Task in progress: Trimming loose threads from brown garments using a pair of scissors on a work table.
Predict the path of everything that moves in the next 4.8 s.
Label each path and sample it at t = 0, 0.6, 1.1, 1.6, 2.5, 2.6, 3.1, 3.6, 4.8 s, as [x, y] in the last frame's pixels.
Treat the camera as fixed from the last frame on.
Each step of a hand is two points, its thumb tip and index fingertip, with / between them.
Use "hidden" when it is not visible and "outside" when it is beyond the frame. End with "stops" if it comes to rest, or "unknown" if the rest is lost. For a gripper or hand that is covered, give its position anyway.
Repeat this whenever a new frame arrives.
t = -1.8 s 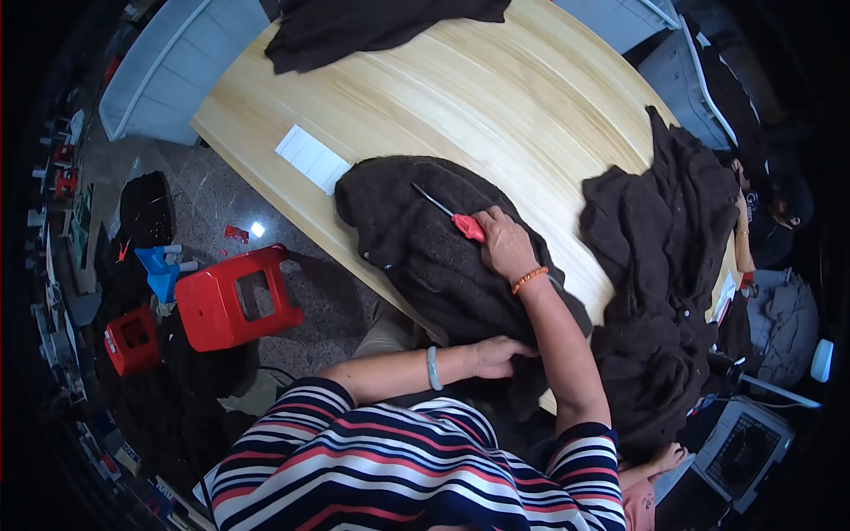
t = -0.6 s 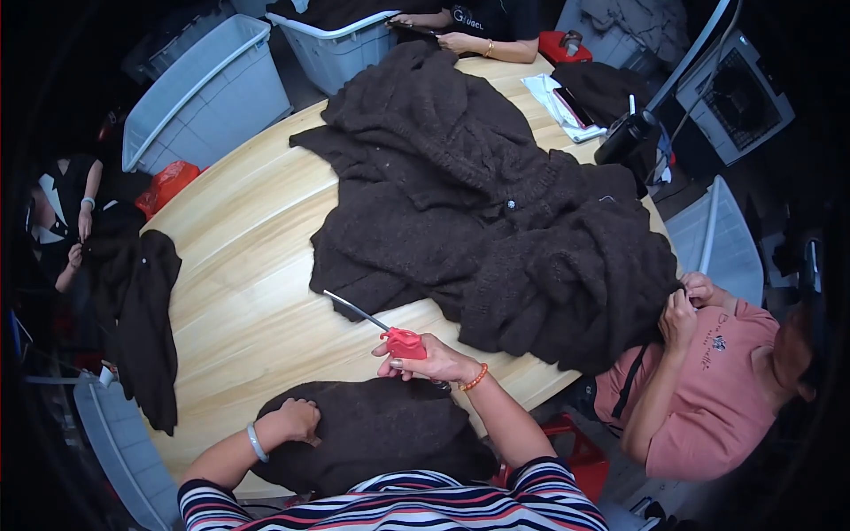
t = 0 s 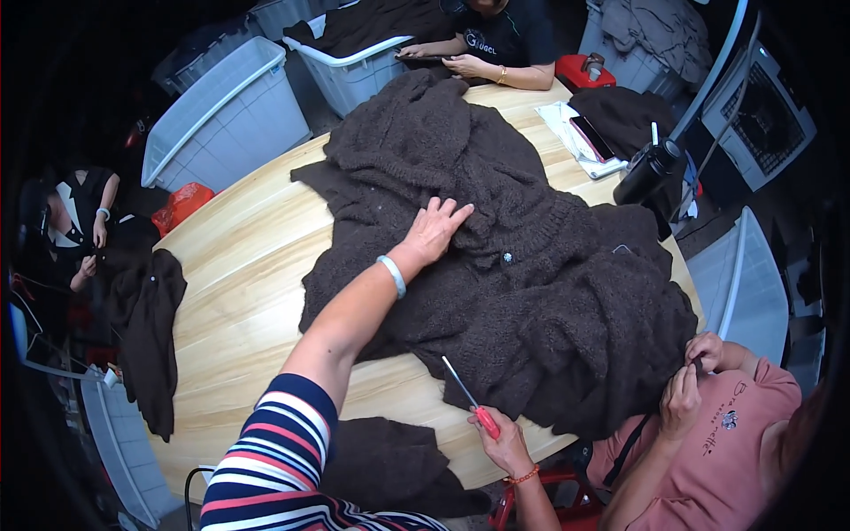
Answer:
red-handled scissors: [477, 409] [444, 420] [435, 420] [477, 430] [389, 499] [392, 505] [401, 524] outside [494, 381]
brown knit cardigan: [438, 166] [366, 209] [314, 308] [317, 315] [315, 371] [310, 372] [308, 369] [291, 360] [342, 339]
left hand: [440, 236]/[470, 205] [271, 396]/[267, 395] [226, 350]/[214, 338] [218, 344]/[217, 335] [345, 448]/[342, 434] [353, 456]/[349, 447] [359, 489]/[360, 475] [371, 493]/[373, 475] [375, 509]/[383, 491]
right hand: [480, 423]/[476, 409] [445, 438]/[437, 422] [436, 437]/[432, 421] [473, 450]/[475, 432] [419, 522]/[415, 515] [422, 530]/[421, 525] outside outside [489, 416]/[493, 404]

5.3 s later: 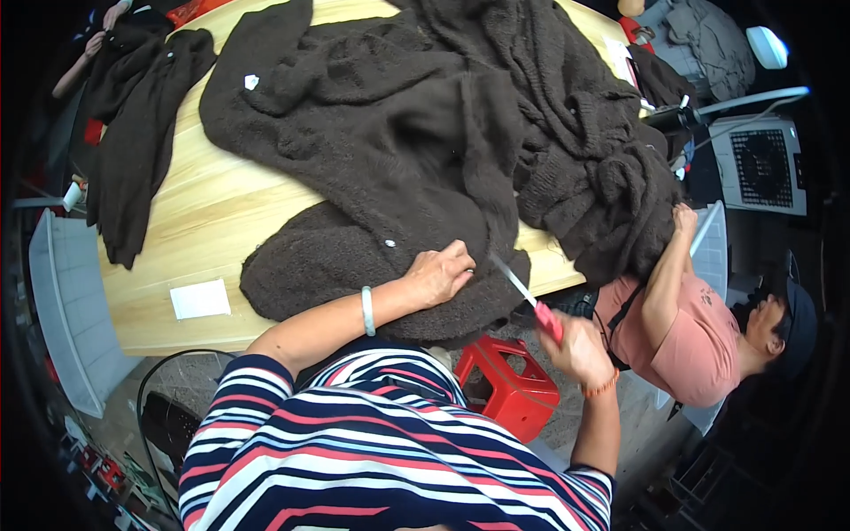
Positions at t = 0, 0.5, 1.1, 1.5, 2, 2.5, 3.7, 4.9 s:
red-handled scissors: [535, 304] [446, 237] [463, 224] [449, 233] [439, 274] [467, 287] [464, 222] [492, 263]
brown knit cardigan: [385, 139] [364, 137] [363, 132] [372, 122] [369, 134] [356, 137] [367, 135] [408, 182]
left hand: [469, 276]/[469, 266] [452, 309]/[463, 290] [358, 205]/[360, 209] [347, 214]/[351, 204] [357, 234]/[351, 222] [376, 247]/[372, 231] [355, 94]/[363, 70] [379, 253]/[384, 223]
right hand: [539, 336]/[548, 328] [462, 261]/[461, 252] [469, 248]/[470, 240] [468, 251]/[462, 240] [483, 275]/[473, 268] [502, 294]/[499, 286] [462, 246]/[455, 230] [497, 286]/[498, 267]

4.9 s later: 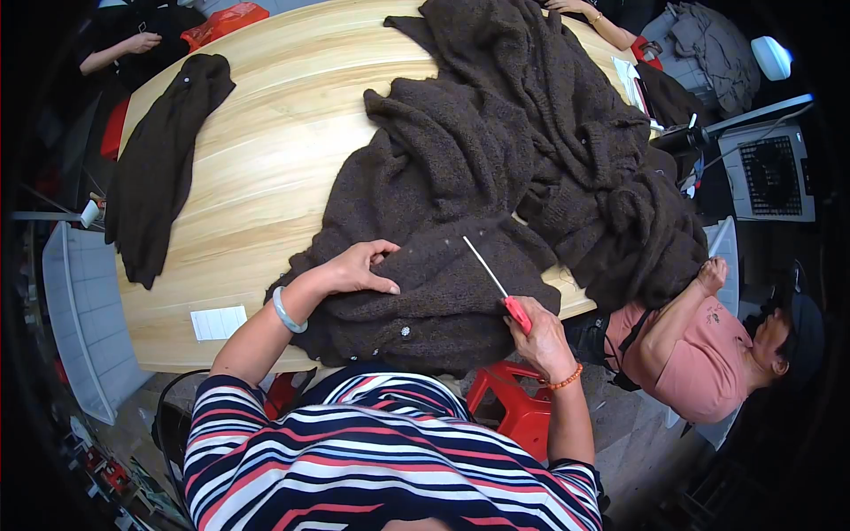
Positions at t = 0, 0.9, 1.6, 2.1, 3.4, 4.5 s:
red-handled scissors: [506, 297] [482, 350] [466, 370] [473, 367] [480, 341] [492, 310]
brown knit cardigan: [425, 219] [418, 236] [412, 238] [421, 232] [423, 236] [421, 229]
left hand: [397, 288]/[402, 258] [403, 326]/[406, 311] [410, 316]/[403, 302] [409, 305]/[411, 304] [431, 278]/[427, 282] [445, 243]/[449, 240]
right hand: [510, 320]/[511, 301] [502, 375]/[496, 353] [492, 391]/[487, 374] [497, 391]/[498, 376] [499, 366]/[503, 357] [506, 336]/[512, 327]

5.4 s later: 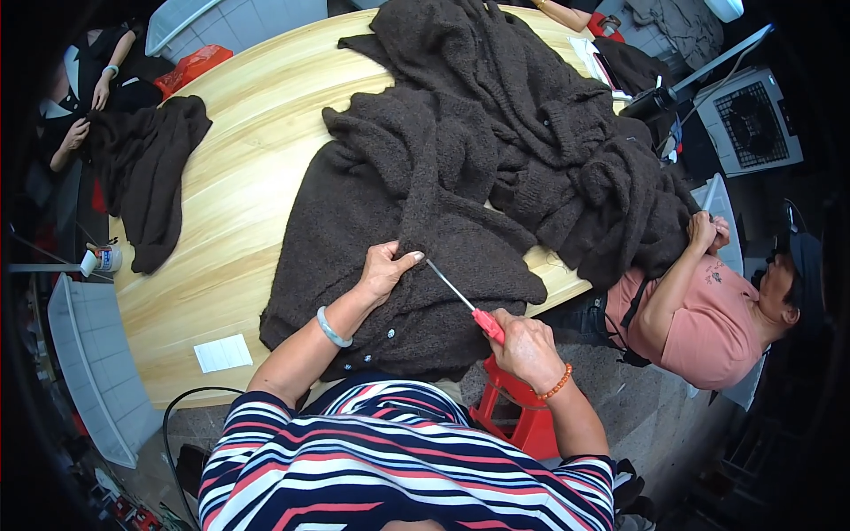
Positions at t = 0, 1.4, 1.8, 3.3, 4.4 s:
red-handled scissors: [474, 311] [640, 254] [660, 268] [486, 265] [397, 298]
brown knit cardigan: [396, 232] [464, 198] [496, 372] hidden hidden
brown knit cardigan: hidden hidden hidden [498, 111] [367, 171]
left hand: [420, 256]/[421, 254] [471, 200]/[486, 161] [385, 435]/[422, 384] [546, 169]/[528, 157] [316, 328]/[303, 296]
right hand: [490, 332]/[495, 321] [601, 281]/[609, 259] [627, 280]/[640, 248] [490, 291]/[496, 275] [434, 307]/[425, 280]

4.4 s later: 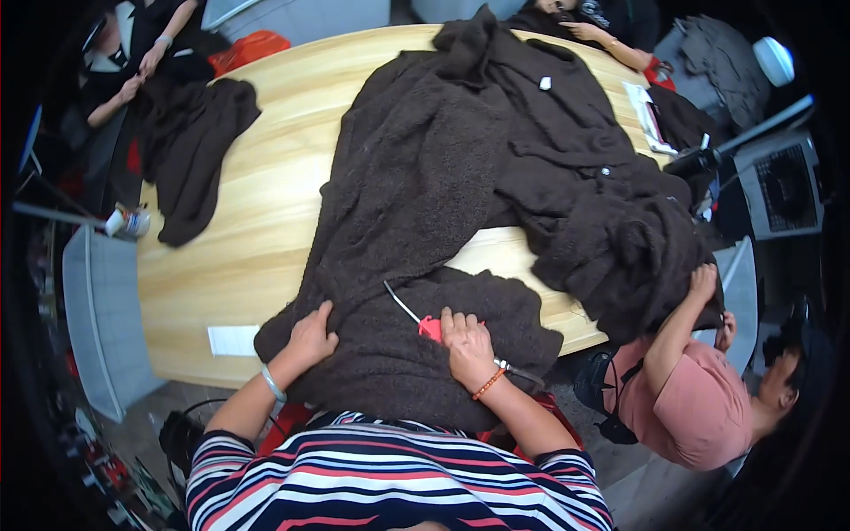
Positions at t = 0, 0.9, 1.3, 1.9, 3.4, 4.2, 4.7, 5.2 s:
red-handled scissors: [421, 323] [523, 325] [502, 363] [471, 423] [458, 395] [452, 373] [460, 370] [460, 374]
brown knit cardigan: [412, 192] [392, 224] [393, 226] [382, 244] [385, 228] [389, 219] [390, 215] [391, 210]
left hand: [335, 336]/[328, 303] [399, 380]/[407, 330] [425, 369]/[435, 355] [408, 378]/[412, 368] [401, 343]/[402, 340] [389, 305]/[395, 294] [403, 320]/[405, 291] [387, 321]/[384, 307]
right hand: [455, 338]/[451, 310] [522, 346]/[528, 325] [508, 383]/[510, 360] [496, 445]/[497, 430] [482, 419]/[483, 404] [479, 397]/[482, 391] [480, 395]/[476, 377] [482, 397]/[479, 381]

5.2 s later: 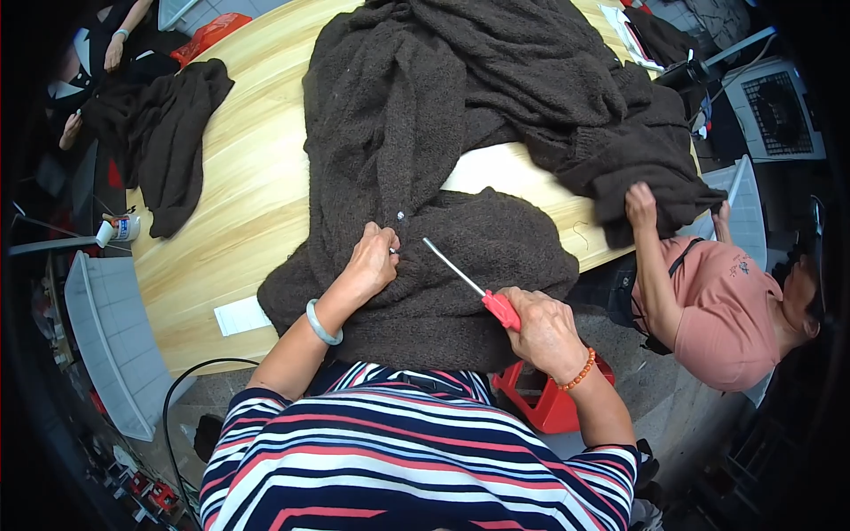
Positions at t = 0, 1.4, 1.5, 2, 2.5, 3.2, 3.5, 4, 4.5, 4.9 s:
red-handled scissors: [485, 295] [486, 290] [484, 287] [473, 272] [487, 283] [473, 309] [480, 295] [485, 272] [478, 270] [474, 273]
left hand: [397, 258]/[390, 243] [418, 213]/[413, 205] [415, 213]/[411, 209] [413, 214]/[415, 207] [407, 233]/[401, 206] [410, 249]/[416, 235] [412, 228]/[405, 222] [425, 212]/[425, 211] [423, 219]/[423, 216] [423, 218]/[422, 217]
right hand: [512, 317]/[506, 299] [513, 315]/[512, 300] [514, 310]/[515, 302] [502, 294]/[506, 287] [511, 310]/[511, 297] [508, 325]/[510, 319] [508, 315]/[509, 304] [509, 299]/[509, 285] [502, 295]/[508, 288] [500, 295]/[505, 288]

